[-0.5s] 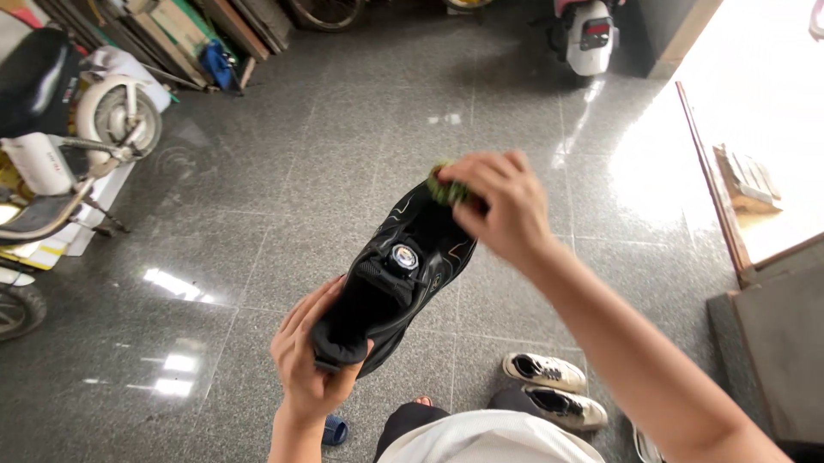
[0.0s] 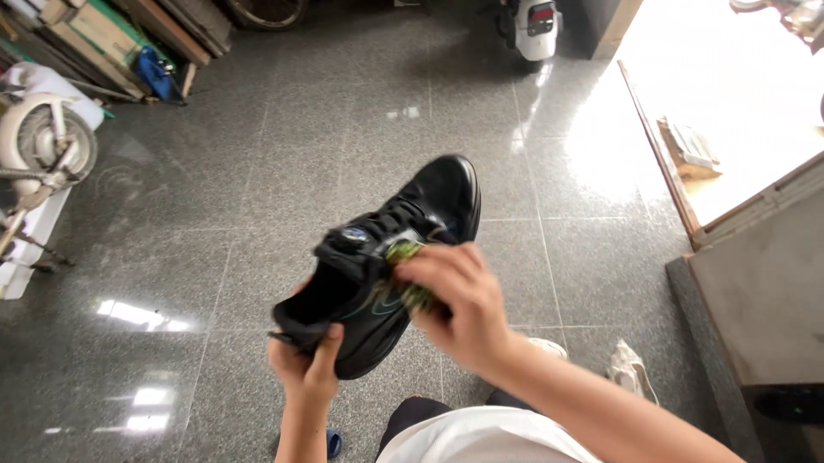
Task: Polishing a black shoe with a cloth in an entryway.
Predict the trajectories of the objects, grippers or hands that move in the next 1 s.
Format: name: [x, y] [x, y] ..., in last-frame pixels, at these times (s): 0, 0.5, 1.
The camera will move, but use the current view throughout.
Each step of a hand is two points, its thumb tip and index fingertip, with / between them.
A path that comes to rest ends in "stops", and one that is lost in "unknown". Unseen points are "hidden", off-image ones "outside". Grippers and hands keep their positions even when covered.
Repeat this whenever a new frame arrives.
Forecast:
black sneaker: [384, 264] [390, 255] [408, 253]
green and red patterned cloth: [413, 275] [436, 256] [533, 193]
left hand: [344, 319]/[316, 284] [348, 313]/[319, 274] [344, 297]/[330, 263]
right hand: [415, 299]/[405, 269] [437, 279]/[426, 245] [525, 185]/[536, 161]

